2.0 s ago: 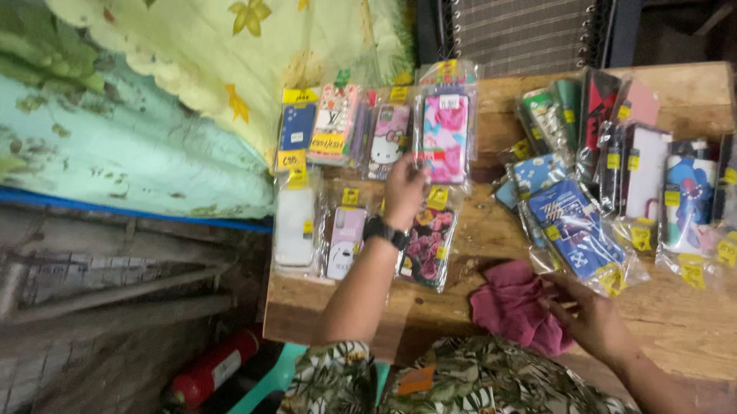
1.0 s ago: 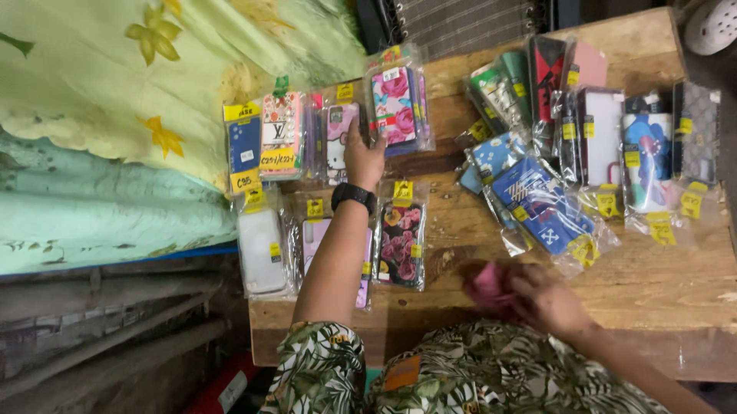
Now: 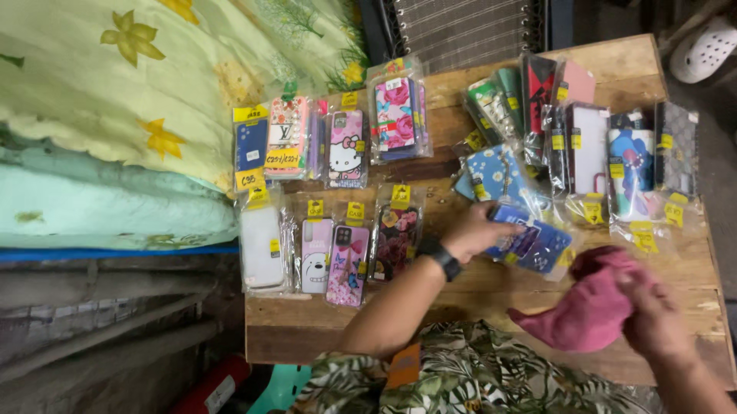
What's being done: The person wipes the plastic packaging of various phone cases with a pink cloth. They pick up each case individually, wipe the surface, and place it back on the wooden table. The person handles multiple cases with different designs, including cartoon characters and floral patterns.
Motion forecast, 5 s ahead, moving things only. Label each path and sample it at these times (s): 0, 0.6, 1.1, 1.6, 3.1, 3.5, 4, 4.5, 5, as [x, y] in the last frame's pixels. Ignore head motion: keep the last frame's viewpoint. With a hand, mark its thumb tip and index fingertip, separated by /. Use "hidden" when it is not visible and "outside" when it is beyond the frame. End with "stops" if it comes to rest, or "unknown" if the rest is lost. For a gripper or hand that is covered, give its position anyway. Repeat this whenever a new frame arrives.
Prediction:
pink cloth: [587, 305] [603, 233] [525, 185] [486, 191] [528, 215] [514, 212] [595, 171] [507, 242] [614, 178]
dark blue graphic phone case: [530, 239] [495, 198] [499, 221] [511, 147] [484, 256] [471, 245] [470, 235] [456, 234] [441, 232]
left hand: [522, 228]/[515, 206] [461, 221]/[465, 185] [503, 242]/[508, 199] [439, 243]/[490, 190] [497, 232]/[495, 216] [468, 207]/[471, 192] [462, 192]/[466, 177] [508, 260]/[505, 255] [428, 189]/[407, 158]
right hand: [624, 275]/[610, 260] [673, 237]/[640, 208] [532, 180]/[545, 132] [475, 227]/[472, 178] [521, 198]/[520, 190] [509, 205]/[507, 188] [632, 144]/[629, 136] [495, 240]/[505, 227] [572, 185]/[568, 179]

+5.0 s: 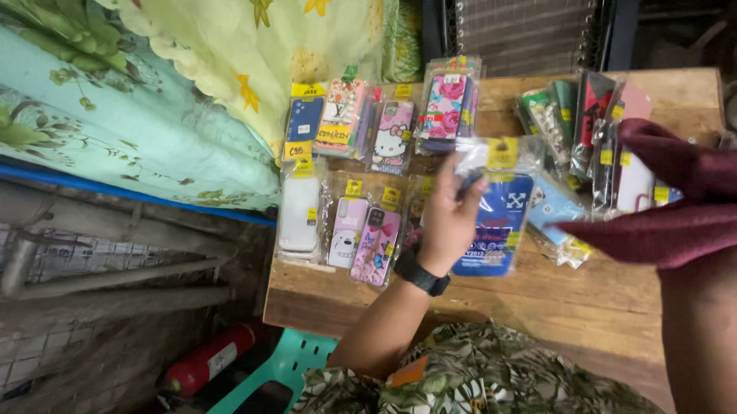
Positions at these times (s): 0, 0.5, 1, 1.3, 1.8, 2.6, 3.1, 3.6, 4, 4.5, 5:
pink cloth: [679, 201] [569, 228] [524, 235] [543, 223] [572, 321] [562, 320] [558, 285] [585, 253] [546, 244] [531, 215] [533, 205]
dark blue graphic phone case: [493, 223] [526, 209] [492, 188] [471, 194] [352, 203] [295, 209] [301, 212] stops
blue daisy phone case: [464, 180] [464, 180] [464, 180] [464, 180] [464, 180] [464, 180] [465, 180] [541, 259] [508, 258] [512, 273] [517, 290]
left hand: [487, 180]/[470, 147] [535, 228]/[510, 183] [480, 208]/[488, 191] [460, 203]/[466, 196] [350, 207]/[352, 207] [290, 203]/[266, 194] [449, 200]/[432, 179] [483, 219]/[496, 219] [452, 211]/[491, 197] [475, 199]/[532, 199] [486, 205]/[538, 189]
right hand: [632, 201]/[628, 196] [579, 198]/[575, 196] [517, 216]/[521, 212] [566, 204]/[553, 203] [554, 303]/[561, 294] [549, 302]/[558, 295] [579, 285]/[573, 265] [619, 245]/[590, 236] [525, 252]/[524, 251] [493, 281]/[494, 219] [503, 250]/[501, 216]

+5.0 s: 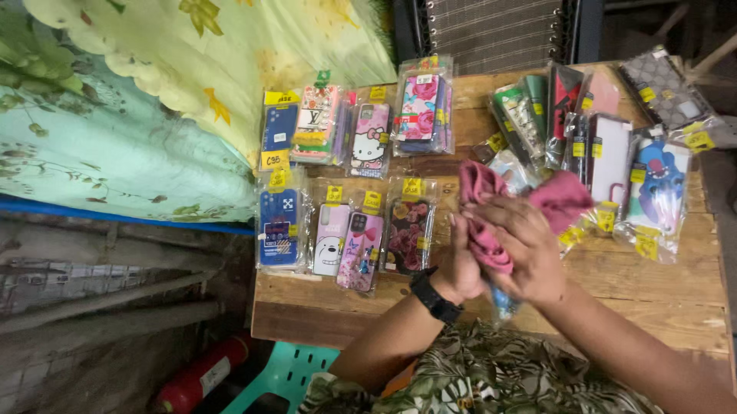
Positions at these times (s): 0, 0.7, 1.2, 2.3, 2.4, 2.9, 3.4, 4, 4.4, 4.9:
pink cloth: [512, 209] [515, 195] [520, 190] [535, 223] [524, 235] [530, 218] [539, 233] [555, 266] [585, 283] [558, 269]
blue daisy phone case: [502, 293] [508, 241] [507, 248] [504, 188] [503, 192] [372, 202] [280, 224] [280, 234] stops
light blue panda phone case: [515, 175] hidden hidden hidden hidden [508, 187] [498, 210] [505, 239] [524, 248] [517, 245]
left hand: [466, 211]/[517, 192] [518, 230]/[520, 199] [514, 216]/[509, 195] [502, 213]/[477, 199] [495, 210]/[469, 192] [369, 207]/[362, 198] [276, 227]/[264, 226] [355, 218]/[342, 197] [494, 242]/[504, 210] [508, 265]/[506, 237]
right hand: [486, 255]/[481, 221] [495, 205]/[498, 181] [504, 193]/[512, 181] [524, 216]/[523, 212] [510, 228]/[506, 222] [521, 228]/[531, 192] [524, 252]/[518, 212] [539, 297]/[523, 276] [588, 279]/[587, 270] [562, 283]/[567, 246]

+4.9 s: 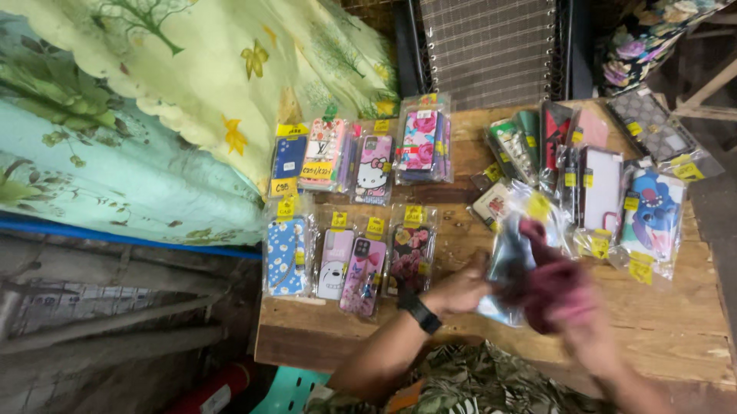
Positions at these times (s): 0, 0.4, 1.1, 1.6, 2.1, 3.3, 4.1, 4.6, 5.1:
pink cloth: [553, 287] [509, 229] [550, 248] [555, 247] [497, 258] [534, 249] [560, 272] [548, 278] [466, 298]
light blue panda phone case: [512, 265] [509, 194] [505, 292] [506, 291] [514, 245] [467, 224] [287, 251] stops
left hand: [506, 285]/[504, 257] [504, 267]/[491, 214] [520, 271]/[516, 261] [523, 262]/[519, 242] [469, 274]/[506, 243] [439, 242]/[436, 223] [274, 252]/[256, 246] [306, 274]/[250, 248] [356, 264]/[353, 244]
right hand: [557, 302]/[560, 265] [495, 274]/[498, 222] [542, 229]/[543, 224] [551, 219]/[548, 208] [502, 272]/[498, 236] [520, 255]/[517, 243] [546, 271]/[544, 264] [533, 282]/[544, 277] [470, 319]/[458, 284]

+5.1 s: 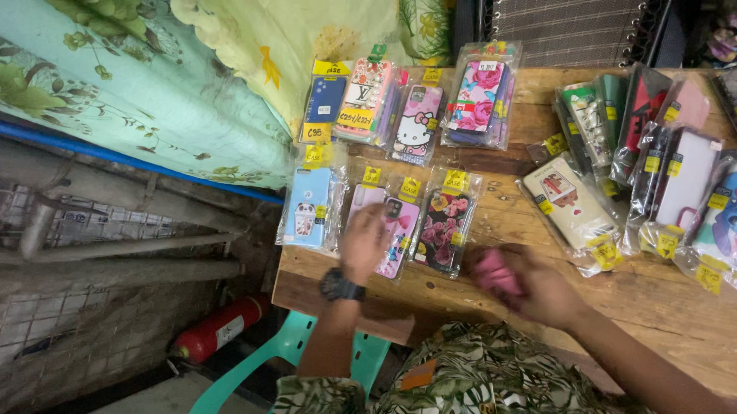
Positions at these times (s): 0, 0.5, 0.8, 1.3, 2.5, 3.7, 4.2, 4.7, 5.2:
pink cloth: [497, 274] [480, 260] [513, 284] [535, 196] [539, 116] [550, 272] [542, 276] [556, 284] [557, 286]
black floral phone case stack: [444, 230] [462, 223] [486, 250] [516, 159] [510, 84] [494, 94] stops
pink butterfly phone case: [395, 237] [395, 237] [395, 237] [400, 222] hidden [392, 220] [425, 219] [420, 103] [418, 111]
teal and red phone case bundle: hidden hidden hidden hidden hidden hidden hidden [672, 58] [679, 99]
left hand: [384, 224]/[383, 203] [449, 243]/[436, 215] [477, 270]/[465, 246] [415, 231]/[407, 208] [490, 104]/[477, 104] [410, 257]/[371, 213] [436, 255]/[401, 211] [435, 139]/[405, 99] [412, 161]/[392, 134]
right hand: [499, 295]/[491, 258] [473, 265]/[488, 234] [499, 285]/[501, 274] [524, 196]/[531, 185] [531, 113]/[528, 105] [542, 275]/[538, 263] [535, 280]/[529, 271] [550, 287]/[545, 273] [549, 288]/[543, 278]

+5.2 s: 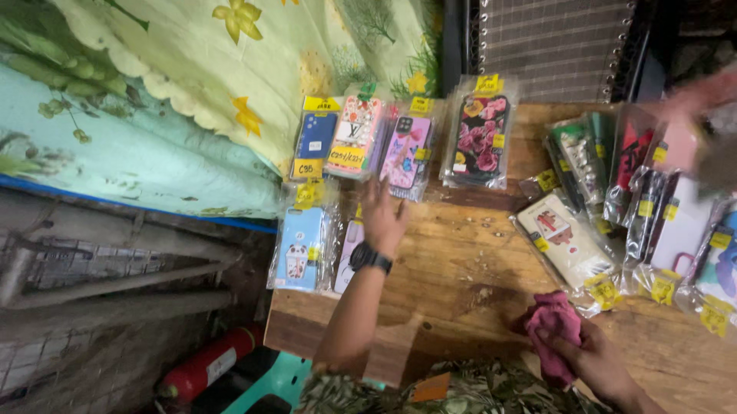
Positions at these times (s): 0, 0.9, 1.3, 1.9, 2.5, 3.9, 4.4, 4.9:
pink cloth: [555, 334] [547, 352] [547, 352] [547, 352] [547, 352] [578, 322] [582, 276] [548, 311]
lilac polar bear phone case: [349, 255] [370, 255] [391, 260] [422, 266] [467, 267] [408, 259] [389, 269] [389, 269]
teal and red phone case bundle: [669, 152] [685, 226] [693, 218] [623, 192] [592, 247] [557, 272] [557, 272] [564, 267]
left hand: [405, 201]/[385, 175] [387, 272]/[367, 246] [408, 277]/[372, 247] [440, 286]/[403, 250] [465, 278]/[443, 241] [386, 266]/[383, 261] [432, 270]/[422, 249] [531, 270]/[589, 266]
right hand: [547, 336]/[541, 323] [655, 258]/outside [647, 245]/[736, 225] [583, 225]/[677, 179] [577, 267]/[620, 245] [578, 351]/[585, 321] [546, 313]/[581, 262] [529, 362]/[528, 323]

